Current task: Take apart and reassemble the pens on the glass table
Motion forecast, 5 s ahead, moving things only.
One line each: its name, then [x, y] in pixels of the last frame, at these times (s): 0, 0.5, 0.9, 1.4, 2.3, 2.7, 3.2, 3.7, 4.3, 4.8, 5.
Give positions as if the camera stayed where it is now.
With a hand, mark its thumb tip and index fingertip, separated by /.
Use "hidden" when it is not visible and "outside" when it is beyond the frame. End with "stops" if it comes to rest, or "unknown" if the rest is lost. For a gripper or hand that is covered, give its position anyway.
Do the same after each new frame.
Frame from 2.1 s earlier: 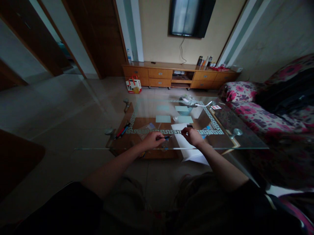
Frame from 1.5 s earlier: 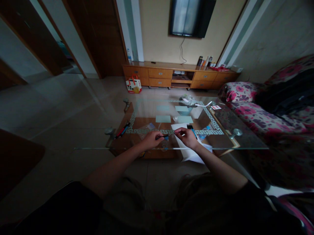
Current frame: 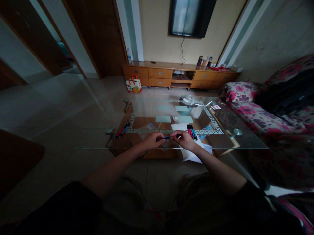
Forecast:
right hand: [172, 138]/[171, 137] [171, 140]/[170, 137] [171, 139]/[170, 140] [171, 138]/[171, 144] [172, 137]/[173, 142] [172, 138]/[173, 141] [172, 138]/[172, 138] [172, 139]/[172, 141] [171, 139]/[171, 143] [178, 129]/[177, 133] [179, 128]/[178, 131]

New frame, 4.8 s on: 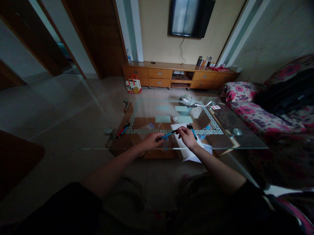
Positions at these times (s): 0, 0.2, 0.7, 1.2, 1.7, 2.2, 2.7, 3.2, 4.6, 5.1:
blue pen with black grip: [168, 135] [169, 135] [170, 137] [170, 138] [170, 138] [170, 138] [168, 137] [168, 137] [196, 133] [196, 133]
left hand: [164, 141]/[167, 139] [165, 142]/[168, 139] [165, 149]/[170, 138] [166, 151]/[168, 143] [166, 151]/[167, 143] [166, 151]/[167, 144] [167, 151]/[167, 141] [167, 151]/[166, 141] [163, 145]/[165, 142] [163, 144]/[165, 142]
right hand: [178, 129]/[177, 133] [179, 128]/[178, 131] [175, 131]/[176, 132] [172, 135]/[172, 135] [172, 135]/[172, 135] [172, 136]/[172, 136] [169, 138]/[170, 135] [168, 139]/[171, 136] [198, 135]/[197, 135] [198, 135]/[196, 134]

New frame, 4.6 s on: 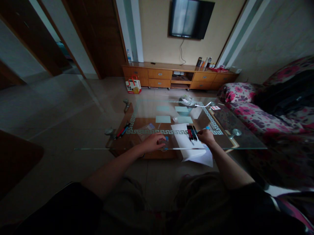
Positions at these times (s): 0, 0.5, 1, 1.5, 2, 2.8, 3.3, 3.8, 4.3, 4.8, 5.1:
red pen with black grip: [123, 132] [123, 132] [123, 132] hidden hidden [138, 124] [164, 133] [165, 136] stops
left hand: [165, 145]/[166, 142] [164, 144]/[166, 142] [162, 140]/[162, 139] [129, 128]/[126, 125] [128, 129]/[126, 126] [140, 125]/[142, 121] [162, 135]/[163, 134] [166, 139]/[167, 138] stops
right hand: [198, 136]/[198, 135] [198, 135]/[197, 135] [197, 135]/[197, 134] [197, 131]/[197, 130] [197, 131]/[196, 130] [186, 130]/[185, 128] [175, 132]/[173, 135] [173, 134]/[173, 141] stops

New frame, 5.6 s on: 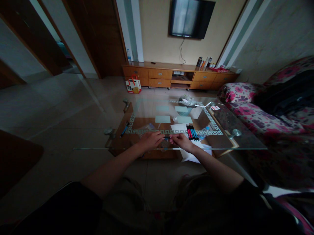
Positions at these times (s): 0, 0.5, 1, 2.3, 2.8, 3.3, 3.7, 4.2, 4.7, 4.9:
right hand: [171, 136]/[170, 142] [170, 138]/[170, 142] [170, 139]/[170, 136] [171, 137]/[171, 137] [172, 136]/[172, 138] [184, 133]/[183, 132] unknown

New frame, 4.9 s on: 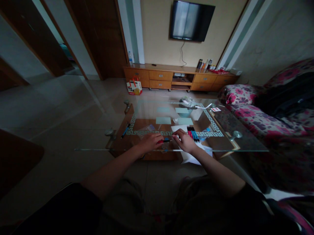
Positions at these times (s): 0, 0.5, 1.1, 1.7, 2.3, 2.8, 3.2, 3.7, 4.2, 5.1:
right hand: [175, 136]/[174, 136] [169, 141]/[171, 147] [168, 143]/[170, 146] [168, 143]/[170, 147] [168, 143]/[169, 147] [168, 143]/[169, 146] [168, 142]/[169, 145] [169, 143]/[170, 144] [169, 142]/[170, 141] [177, 133]/[175, 131]

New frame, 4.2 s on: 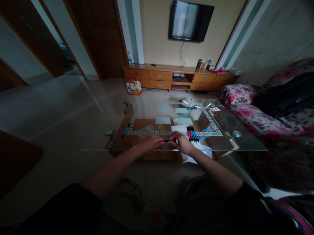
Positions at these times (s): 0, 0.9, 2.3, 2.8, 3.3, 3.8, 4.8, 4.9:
right hand: [169, 142]/[170, 141] [176, 133]/[175, 131] [189, 138]/[185, 133] [184, 135]/[181, 125] [170, 143]/[168, 143] [168, 144]/[169, 147] [170, 143]/[170, 142] [170, 142]/[170, 142]

